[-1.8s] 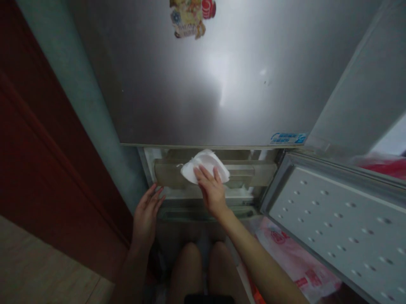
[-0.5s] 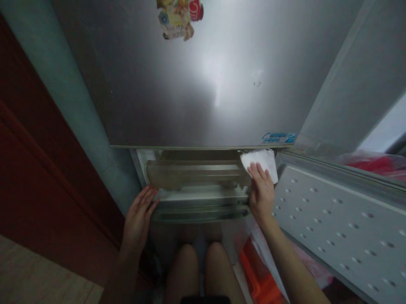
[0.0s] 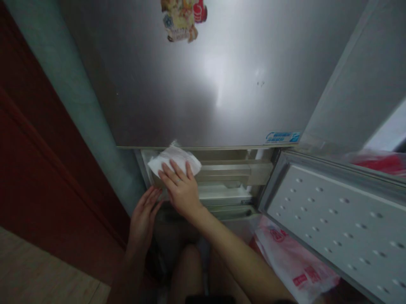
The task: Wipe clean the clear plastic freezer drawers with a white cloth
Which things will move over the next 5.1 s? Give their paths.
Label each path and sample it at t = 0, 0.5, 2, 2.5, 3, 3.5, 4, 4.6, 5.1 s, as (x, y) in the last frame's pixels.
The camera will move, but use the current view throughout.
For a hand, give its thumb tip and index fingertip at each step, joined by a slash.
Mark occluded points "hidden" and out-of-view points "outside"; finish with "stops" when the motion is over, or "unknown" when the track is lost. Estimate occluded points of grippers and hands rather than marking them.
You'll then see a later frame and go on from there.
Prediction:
white cloth: (174, 162) (198, 163) (182, 165) (269, 162) (212, 163) (168, 164) (268, 162) (185, 166) (191, 165)
right hand: (166, 184)/(158, 173) (194, 185)/(183, 174) (177, 186)/(169, 179) (259, 178)/(253, 166) (205, 180)/(196, 171) (161, 185)/(155, 178) (258, 179)/(256, 165) (180, 188)/(170, 178) (187, 188)/(177, 182)

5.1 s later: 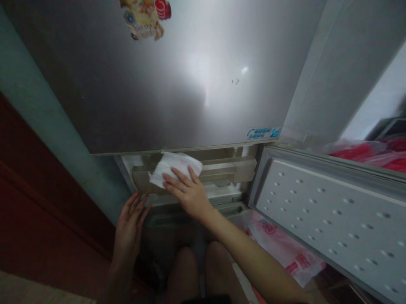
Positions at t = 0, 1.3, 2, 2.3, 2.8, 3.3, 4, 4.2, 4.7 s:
white cloth: (176, 168) (146, 172) (151, 189) (173, 184) (203, 179) (199, 179) (179, 179) (195, 178) (196, 177)
left hand: (142, 201)/(140, 195) (131, 207)/(134, 199) (121, 209)/(123, 202) (127, 190)/(132, 183) (129, 184)/(132, 183) (133, 181)/(134, 184) stops
right hand: (172, 192)/(162, 186) (145, 198)/(134, 191) (154, 209)/(144, 202) (178, 200)/(166, 194) (195, 194)/(193, 180) (194, 193)/(186, 180) (172, 196)/(161, 181) (189, 194)/(179, 179) (189, 194)/(183, 178)

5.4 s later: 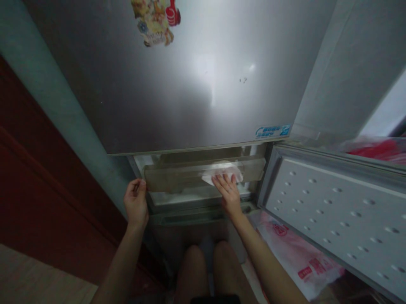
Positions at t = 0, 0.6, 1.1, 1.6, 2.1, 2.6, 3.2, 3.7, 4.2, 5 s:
white cloth: (223, 174) (229, 177) (229, 178) (204, 176) (185, 182) (185, 179) (215, 175) (193, 176) (198, 175) (209, 174)
left hand: (145, 181)/(143, 181) (145, 181)/(143, 182) (145, 181)/(143, 182) (145, 181)/(143, 182) (145, 181)/(144, 182) (144, 180)/(143, 182) (142, 179)/(144, 180) (139, 173)/(143, 170) (140, 174)/(147, 166) (141, 173)/(147, 166)
right hand: (223, 189)/(213, 179) (225, 190)/(225, 176) (226, 190)/(225, 176) (195, 191)/(191, 177) (179, 199)/(172, 184) (179, 194)/(171, 181) (215, 191)/(208, 176) (192, 195)/(183, 180) (196, 192)/(185, 183) (201, 191)/(197, 176)

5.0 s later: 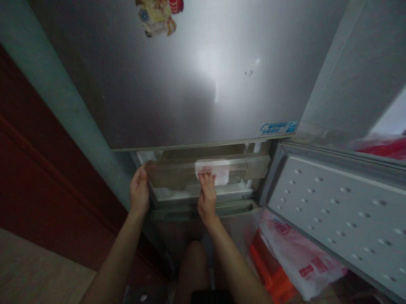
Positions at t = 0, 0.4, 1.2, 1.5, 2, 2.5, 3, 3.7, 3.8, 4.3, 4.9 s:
white cloth: (212, 171) (193, 173) (228, 171) (229, 174) (191, 172) (216, 174) (224, 168) (187, 179) (187, 180) (170, 185) (173, 186)
left hand: (144, 169)/(150, 162) (144, 169)/(150, 163) (143, 169)/(150, 163) (144, 169)/(150, 163) (143, 169)/(150, 162) (143, 170)/(150, 163) (143, 170)/(149, 162) (142, 169)/(150, 164) (139, 169)/(150, 164) (136, 170)/(149, 165) (143, 169)/(150, 164)
right hand: (203, 188)/(199, 173) (190, 189)/(178, 180) (230, 184)/(220, 174) (230, 189)/(221, 178) (187, 189)/(176, 176) (215, 189)/(205, 180) (227, 183)/(216, 174) (184, 195)/(176, 183) (182, 197)/(173, 184) (162, 201)/(151, 192) (168, 205)/(157, 196)

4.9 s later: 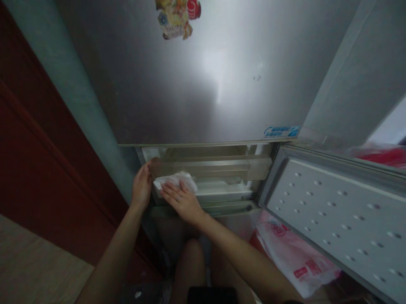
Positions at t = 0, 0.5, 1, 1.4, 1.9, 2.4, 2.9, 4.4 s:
white cloth: (176, 183) (272, 206) (267, 177) (263, 176) (271, 171) (267, 169) (255, 182) (266, 168)
right hand: (170, 201)/(160, 193) (276, 214)/(280, 203) (250, 187)/(256, 173) (249, 186)/(256, 172) (255, 183)/(262, 166) (252, 179)/(258, 163) (242, 192)/(244, 178) (253, 178)/(258, 161)

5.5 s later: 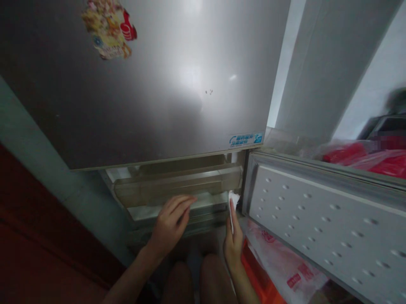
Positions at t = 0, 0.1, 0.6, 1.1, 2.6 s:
white cloth: (233, 205) (227, 212) (229, 229) (234, 236) (241, 242)
clear plastic freezer drawer: (181, 185) (181, 185) (182, 184) (184, 178) (185, 176)
left hand: (187, 205)/(196, 197) (191, 203)/(196, 197) (188, 181)/(193, 183) (190, 175)/(193, 176) (189, 161)/(190, 164)
right hand: (229, 218)/(231, 203) (232, 220)/(231, 207) (242, 228)/(235, 217) (246, 235)/(239, 226) (255, 241)/(246, 232)

